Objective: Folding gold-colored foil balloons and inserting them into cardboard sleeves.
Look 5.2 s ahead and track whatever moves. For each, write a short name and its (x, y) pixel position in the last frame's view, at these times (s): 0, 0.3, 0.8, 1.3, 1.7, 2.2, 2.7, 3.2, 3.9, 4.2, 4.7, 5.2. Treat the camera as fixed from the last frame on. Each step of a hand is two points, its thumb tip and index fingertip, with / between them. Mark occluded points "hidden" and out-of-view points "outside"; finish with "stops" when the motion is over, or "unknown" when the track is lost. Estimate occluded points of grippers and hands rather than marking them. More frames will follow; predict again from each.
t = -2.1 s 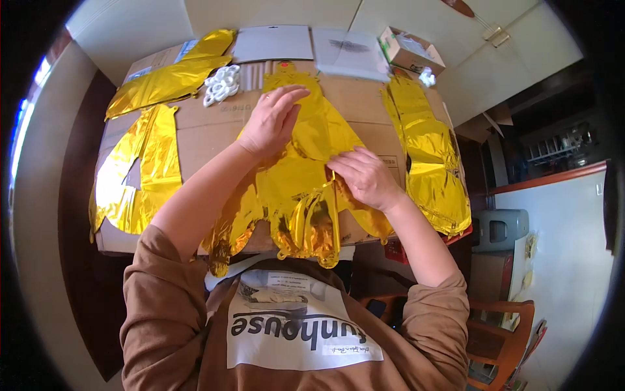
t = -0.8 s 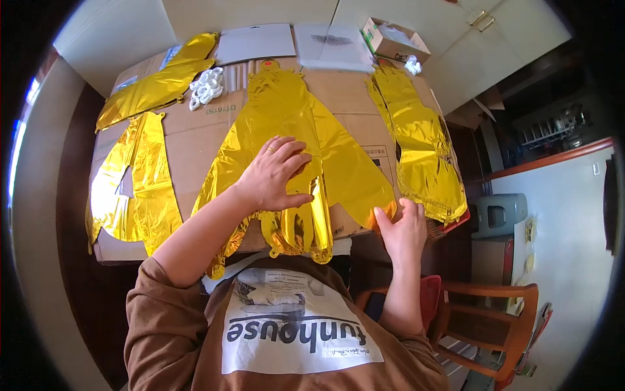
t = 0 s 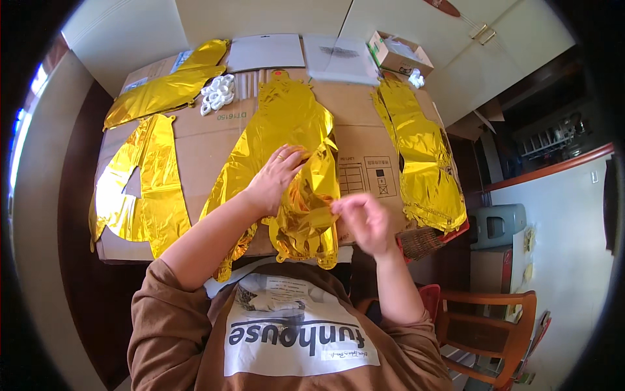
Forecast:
left hand: (292, 203)/(305, 162) (300, 199)/(309, 159) (289, 204)/(305, 161) (292, 199)/(306, 155) (277, 152)/(289, 136) (312, 136)/(319, 120) (313, 135)/(317, 119) (315, 135)/(320, 120) (202, 266)/(215, 280) (232, 266)/(241, 269) (278, 242)/(274, 231) (280, 204)/(278, 164)
right hand: (341, 209)/(340, 202) (318, 181)/(319, 156) (334, 163)/(337, 144) (326, 176)/(324, 151) (322, 178)/(322, 151) (320, 181)/(321, 152) (338, 244)/(331, 216) (313, 192)/(312, 169) (311, 189)/(307, 165) (314, 194)/(307, 173) (332, 169)/(325, 161) (303, 206)/(299, 178)

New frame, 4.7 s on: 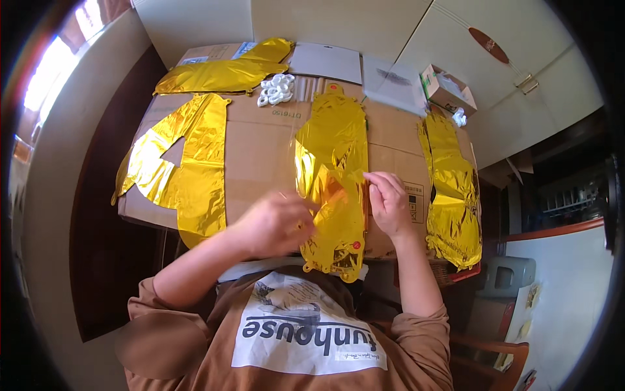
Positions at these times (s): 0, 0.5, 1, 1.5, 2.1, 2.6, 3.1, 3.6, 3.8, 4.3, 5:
stack of gold foil balloons: (334, 178) (337, 179) (339, 178) (341, 178) (341, 179) (340, 180) (343, 174) (340, 169) (340, 169) (340, 169) (349, 137)
printed FALL cardboard card: (326, 62) (326, 62) (326, 62) (326, 62) (326, 62) (326, 62) (326, 62) (326, 62) (326, 61) (342, 43) (345, 182)
left hand: (309, 241)/(306, 230) (316, 207)/(323, 170) (308, 172)/(316, 141) (310, 174)/(322, 142) (315, 169)/(320, 136) (314, 167)/(320, 137) (315, 163)/(321, 130) (306, 151)/(310, 129) (306, 149)/(314, 132) (304, 128)/(307, 119) (316, 193)/(327, 171)
right hand: (372, 186)/(367, 177) (338, 213)/(341, 187) (325, 226)/(327, 203) (309, 216)/(310, 189) (310, 221)/(306, 198) (310, 252)/(304, 229) (309, 250)/(302, 224) (351, 81)/(356, 72) (339, 80)/(342, 71) (376, 55)/(371, 56) (337, 215)/(319, 216)

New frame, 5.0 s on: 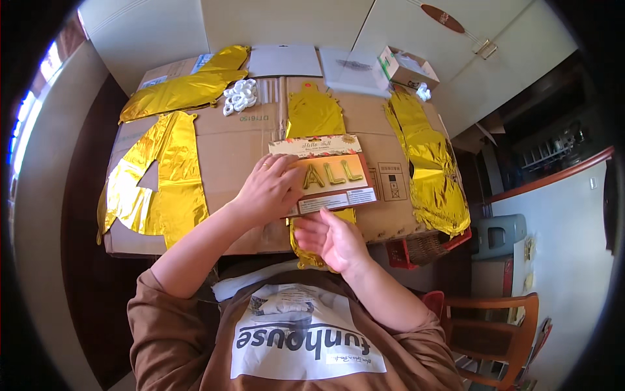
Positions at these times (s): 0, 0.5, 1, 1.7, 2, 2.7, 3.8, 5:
stack of gold foil balloons: (318, 129) (316, 224) (336, 153) (340, 163) (342, 167) (362, 153) (336, 183) (343, 202)
printed FALL cardboard card: (322, 174) (319, 175) (341, 207) (346, 221) (347, 223) (329, 174) (337, 177) (343, 192)
left hand: (296, 191)/(302, 167) (287, 190)/(296, 170) (317, 223)/(325, 199) (322, 238)/(333, 212) (324, 241)/(336, 214) (281, 188)/(281, 168) (309, 200)/(313, 165) (315, 241)/(319, 220)
right hand: (321, 208)/(304, 213) (347, 245)/(337, 251) (364, 277)/(356, 273) (369, 258)/(362, 251) (369, 253)/(361, 243) (363, 206)/(366, 191) (362, 195)/(364, 173) (368, 229)/(368, 208)

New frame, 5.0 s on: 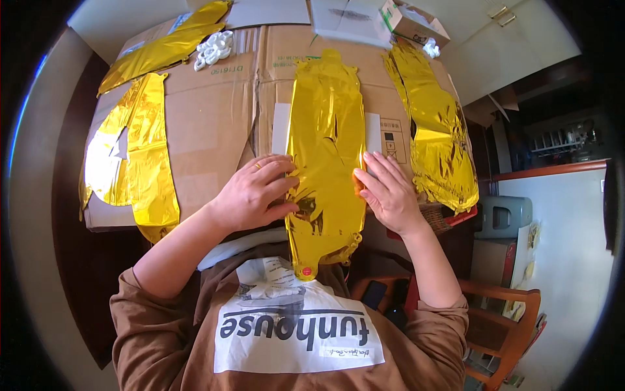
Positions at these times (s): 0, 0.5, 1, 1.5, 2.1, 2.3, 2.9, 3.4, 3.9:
stack of gold foil balloons: (327, 161) (326, 156) (326, 167) (332, 86) (328, 121) (326, 117) (327, 115) (331, 120) (323, 120)
printed FALL cardboard card: (327, 149) (325, 171) (326, 190) (329, 111) (327, 139) stops
left hand: (292, 206)/(295, 181) (289, 224)/(297, 201) (282, 228)/(291, 217) (273, 143)/(288, 132) (303, 176)/(299, 144) (322, 173)/(328, 128) (314, 163)/(320, 121) (321, 109)/(332, 66) (333, 97)/(344, 71)
right hand: (358, 194)/(359, 170) (355, 219)/(359, 189) (372, 219)/(371, 205) (376, 145)/(371, 127) (363, 188)/(363, 163) (361, 187)/(361, 162) (297, 228)/(312, 177) stops

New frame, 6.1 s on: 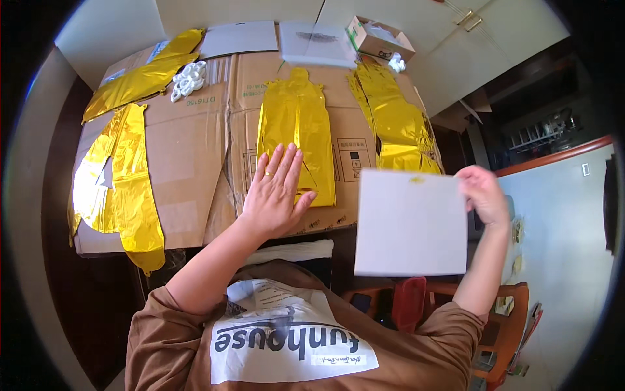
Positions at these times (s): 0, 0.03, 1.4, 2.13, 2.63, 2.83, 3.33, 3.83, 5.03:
stack of gold foil balloons: hidden hidden (297, 149) (300, 155) (309, 201) (304, 215) (287, 252) (280, 268) (276, 302)
printed FALL cardboard card: (411, 223) (407, 238) (298, 185) (299, 193) (302, 242) (299, 257) (287, 288) (280, 297) (279, 307)
right hand: (460, 176)/(456, 174) (450, 190)/(447, 187) (317, 198)/(331, 164) (351, 224)/(358, 225) (339, 245)/(335, 231) (335, 260)/(331, 245) (334, 273)/(331, 251) (334, 278)/(331, 243) (324, 294)/(324, 278)

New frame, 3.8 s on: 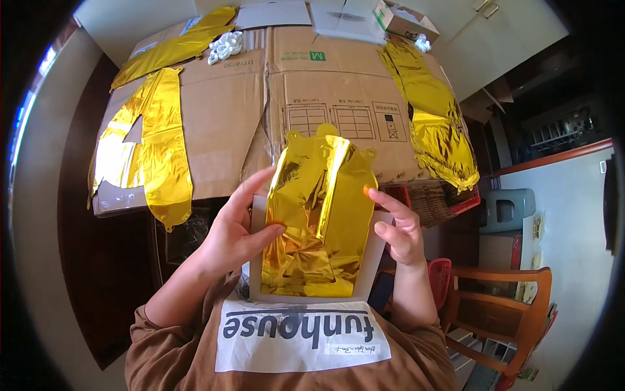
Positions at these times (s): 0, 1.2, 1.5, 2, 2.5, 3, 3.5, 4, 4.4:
stack of gold foil balloons: (317, 217) (311, 255) (309, 252) (330, 164) (335, 137) (333, 135) (330, 133) (333, 134) (328, 133)
printed FALL cardboard card: (314, 252) (313, 261) (311, 258) (334, 175) (337, 146) (335, 146) (330, 145) (335, 145) (329, 144)
left hand: (280, 233)/(272, 169) (269, 244)/(267, 216) (271, 232)/(269, 227) (286, 139)/(278, 143) (323, 132)/(316, 91) (328, 146)/(314, 106) (327, 148)/(310, 102) (328, 151)/(310, 104) (324, 146)/(303, 99)
right hand: (372, 231)/(370, 192) (362, 248)/(362, 232) (357, 235)/(357, 232) (363, 133)/(358, 134) (356, 113)/(353, 110) (347, 120)/(364, 90) (335, 140)/(354, 105) (352, 126)/(361, 95) unknown

